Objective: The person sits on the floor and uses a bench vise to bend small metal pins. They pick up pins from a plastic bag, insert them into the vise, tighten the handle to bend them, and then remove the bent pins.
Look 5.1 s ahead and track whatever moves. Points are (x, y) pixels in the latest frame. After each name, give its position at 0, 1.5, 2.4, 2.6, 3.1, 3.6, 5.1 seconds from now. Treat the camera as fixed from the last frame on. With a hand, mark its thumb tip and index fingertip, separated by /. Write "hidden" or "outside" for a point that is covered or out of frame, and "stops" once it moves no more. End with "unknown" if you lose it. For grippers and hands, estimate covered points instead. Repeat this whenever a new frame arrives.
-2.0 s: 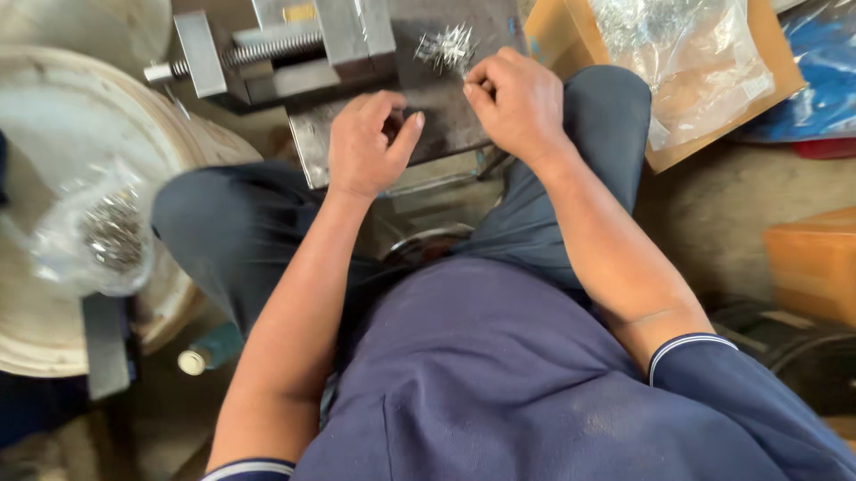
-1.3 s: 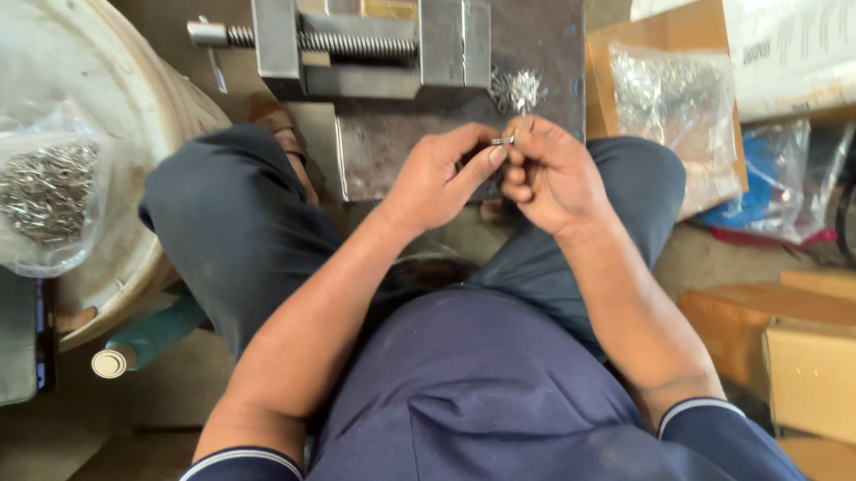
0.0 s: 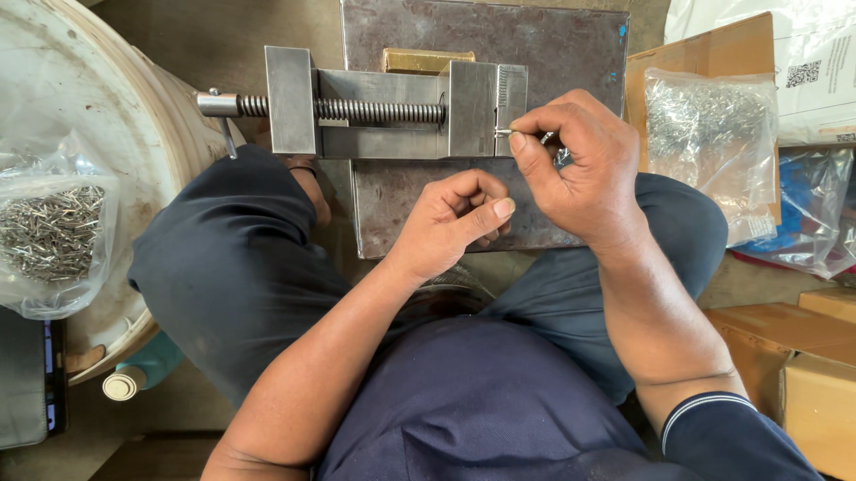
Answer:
small metal pin: hidden (527, 170) (509, 199) (502, 199) (506, 131) (496, 123) hidden
left hand: (507, 205)/(503, 210) (503, 214)/(486, 204) (500, 208)/(501, 198) (495, 203)/(490, 208) (500, 211)/(492, 204) (502, 215)/(492, 202) (503, 209)/(495, 192)
right hand: (516, 131)/(522, 128) (534, 185)/(536, 170) (527, 190)/(520, 192) (512, 199)/(513, 189) (521, 131)/(530, 127) (512, 129)/(514, 121) (554, 163)/(559, 162)

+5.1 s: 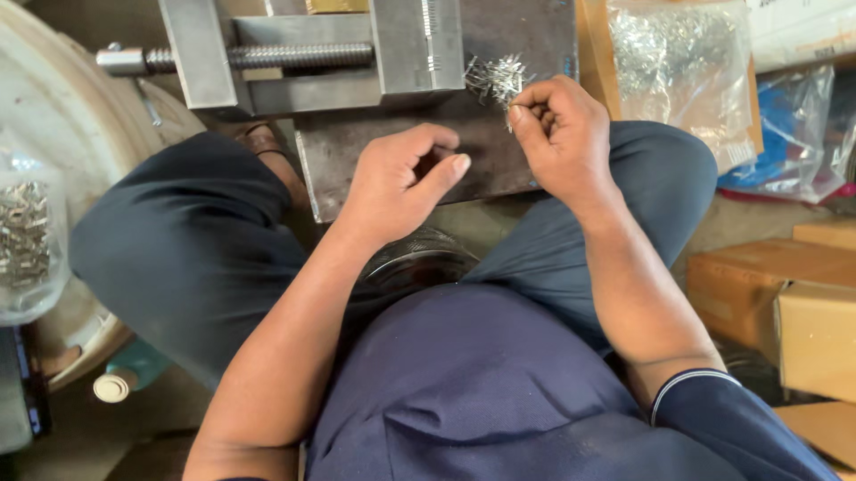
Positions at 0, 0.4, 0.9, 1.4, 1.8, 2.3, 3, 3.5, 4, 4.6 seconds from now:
small metal pin: (510, 120) (462, 141) (459, 142) (463, 148) (456, 89) hidden hidden hidden hidden hidden
small metal pin: hidden hidden hidden hidden hidden hidden (520, 116) (466, 141) (472, 127) (449, 74)
right hand: (514, 108)/(519, 107) (473, 134)/(475, 128) (466, 136)/(474, 135) (473, 151)/(478, 140) (468, 86)/(480, 80) (467, 76)/(468, 65) (527, 113)/(532, 102) (478, 133)/(486, 129) (484, 124)/(490, 120) (460, 70)/(467, 67)

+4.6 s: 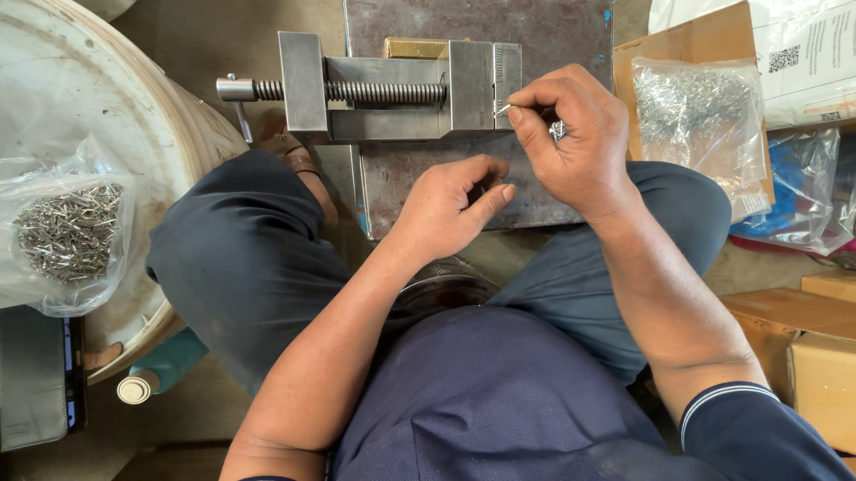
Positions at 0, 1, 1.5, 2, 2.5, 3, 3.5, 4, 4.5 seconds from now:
small metal pin: hidden (546, 153) (545, 153) (544, 154) (527, 157) (505, 171) (517, 151) (506, 123) hidden
left hand: (511, 194)/(501, 177) (501, 189)/(495, 170) (503, 189)/(496, 172) (503, 189)/(496, 172) (510, 189)/(503, 161) (498, 187)/(495, 179) (499, 188)/(496, 170) (499, 193)/(493, 175) (457, 175)/(456, 162)
right hand: (513, 106)/(520, 103) (554, 152)/(559, 143) (551, 154)/(554, 143) (551, 151)/(554, 143) (537, 147)/(545, 148) (513, 167)/(522, 164) (522, 151)/(528, 146) (520, 125)/(526, 123) (514, 137)/(516, 122)

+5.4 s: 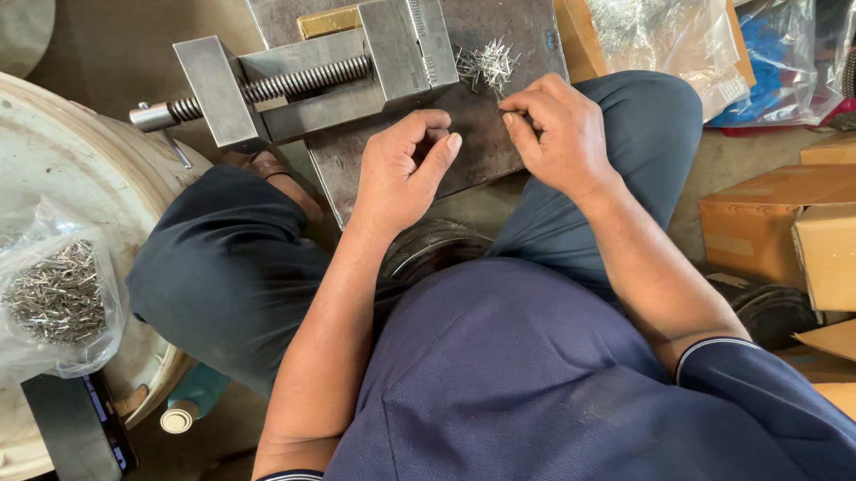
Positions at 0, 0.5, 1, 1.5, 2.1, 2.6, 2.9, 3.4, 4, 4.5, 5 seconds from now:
small metal pin: (503, 111) (496, 117) (465, 140) (450, 96) (431, 88) (430, 76) (430, 76) hidden hidden hidden hidden
pile of small metal pins: (487, 64) (487, 64) (487, 64) (487, 64) (487, 64) (487, 64) (487, 64) (487, 64) (487, 64) (487, 64) (497, 48)
left hand: (453, 143)/(446, 126) (460, 148)/(453, 126) (456, 148)/(454, 154) (450, 144)/(447, 137) (456, 148)/(447, 139) (458, 152)/(450, 140) (460, 154)/(451, 139) (458, 150)/(448, 136) (456, 144)/(453, 137) (458, 150)/(448, 139) (468, 161)/(456, 148)
right hand: (506, 115)/(507, 106) (500, 124)/(506, 124) (480, 138)/(474, 130) (460, 93)/(469, 84) (439, 88)/(445, 80) (439, 75)/(446, 69) (438, 75)/(445, 69) (468, 76)/(464, 66) (533, 74)/(529, 54) (528, 103)/(530, 79) (497, 36)/(499, 22)

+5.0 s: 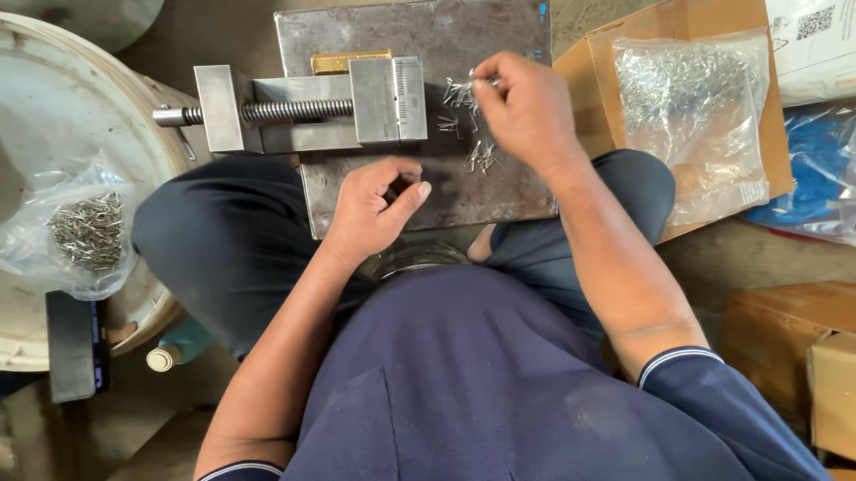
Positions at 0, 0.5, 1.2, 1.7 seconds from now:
left hand: (424, 189)/(417, 175) (415, 186)/(410, 172) (413, 186)/(409, 175) (422, 190)/(418, 155)
right hand: (477, 83)/(481, 71) (491, 117)/(491, 108) (484, 174)/(484, 163) (474, 174)/(476, 172)

